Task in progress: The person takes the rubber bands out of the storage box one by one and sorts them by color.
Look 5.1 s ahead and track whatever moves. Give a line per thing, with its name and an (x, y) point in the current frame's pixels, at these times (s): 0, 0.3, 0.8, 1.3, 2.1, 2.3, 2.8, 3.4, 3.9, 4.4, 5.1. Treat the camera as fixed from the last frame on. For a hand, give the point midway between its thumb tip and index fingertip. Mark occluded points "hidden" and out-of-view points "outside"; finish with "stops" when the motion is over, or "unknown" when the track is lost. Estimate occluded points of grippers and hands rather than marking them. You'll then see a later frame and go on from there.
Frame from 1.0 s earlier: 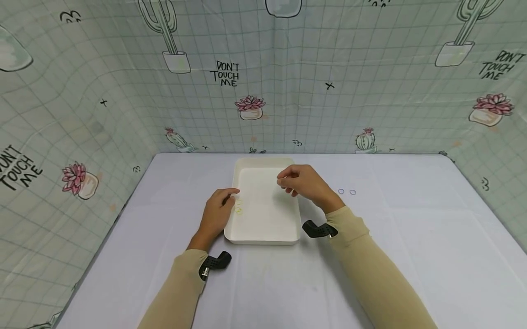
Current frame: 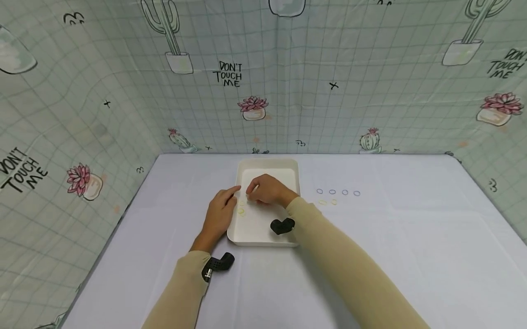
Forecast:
yellow rubber band: (241, 207) (241, 207) (241, 207) (242, 207) (242, 206) (243, 204) (248, 198) (251, 192) (270, 189) (290, 188) (314, 193)
right hand: (251, 197) (246, 199) (247, 202) (250, 201) (249, 200) (249, 198) (252, 193) (254, 188) (272, 186) (291, 186) (315, 187)

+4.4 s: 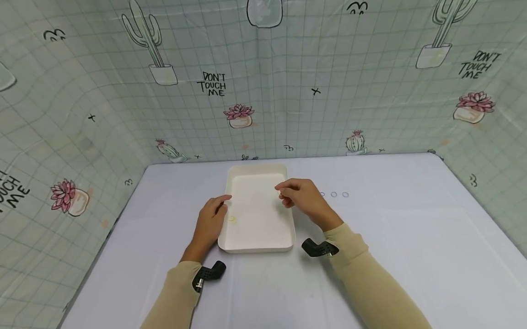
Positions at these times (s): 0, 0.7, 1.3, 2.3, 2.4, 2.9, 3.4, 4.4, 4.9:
yellow rubber band: (279, 193) (303, 196) (328, 199) (335, 204) stops
right hand: (280, 190) (304, 190) (328, 190) (335, 199) (336, 199) (336, 199) (341, 187) (288, 188) (261, 190)

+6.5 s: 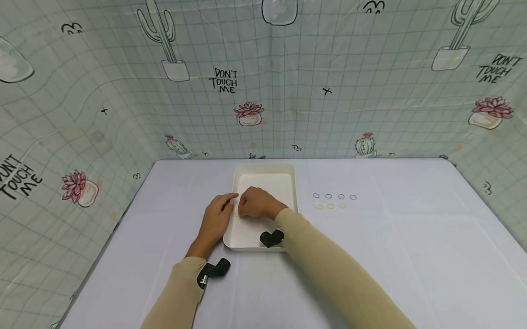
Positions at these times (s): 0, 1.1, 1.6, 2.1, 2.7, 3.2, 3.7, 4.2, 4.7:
yellow rubber band: (239, 215) (252, 195) (262, 194) (278, 192) (306, 196) (321, 199) (347, 200) (351, 204) (356, 206)
right hand: (244, 212) (256, 193) (264, 193) (281, 191) (307, 194) (323, 195) (348, 195) (352, 199) (357, 202)

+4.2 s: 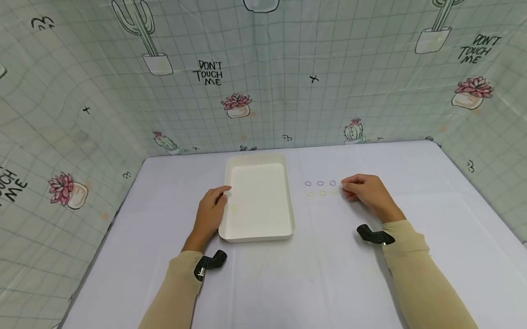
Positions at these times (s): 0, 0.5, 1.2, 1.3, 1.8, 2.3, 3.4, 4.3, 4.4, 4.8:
right hand: (343, 184) (348, 187) (348, 188) (349, 187) (348, 180) (318, 178) (253, 187) (237, 203) stops

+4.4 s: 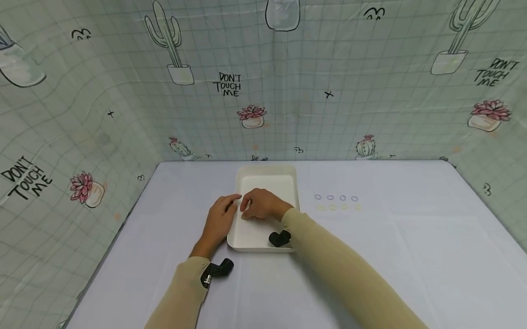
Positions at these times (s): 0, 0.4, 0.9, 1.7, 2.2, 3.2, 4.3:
yellow rubber band: (244, 218) (243, 217) (245, 212) (263, 195) (286, 195) (348, 197) (369, 207)
right hand: (245, 213) (246, 215) (249, 207) (265, 194) (287, 194) (348, 189) (369, 204)

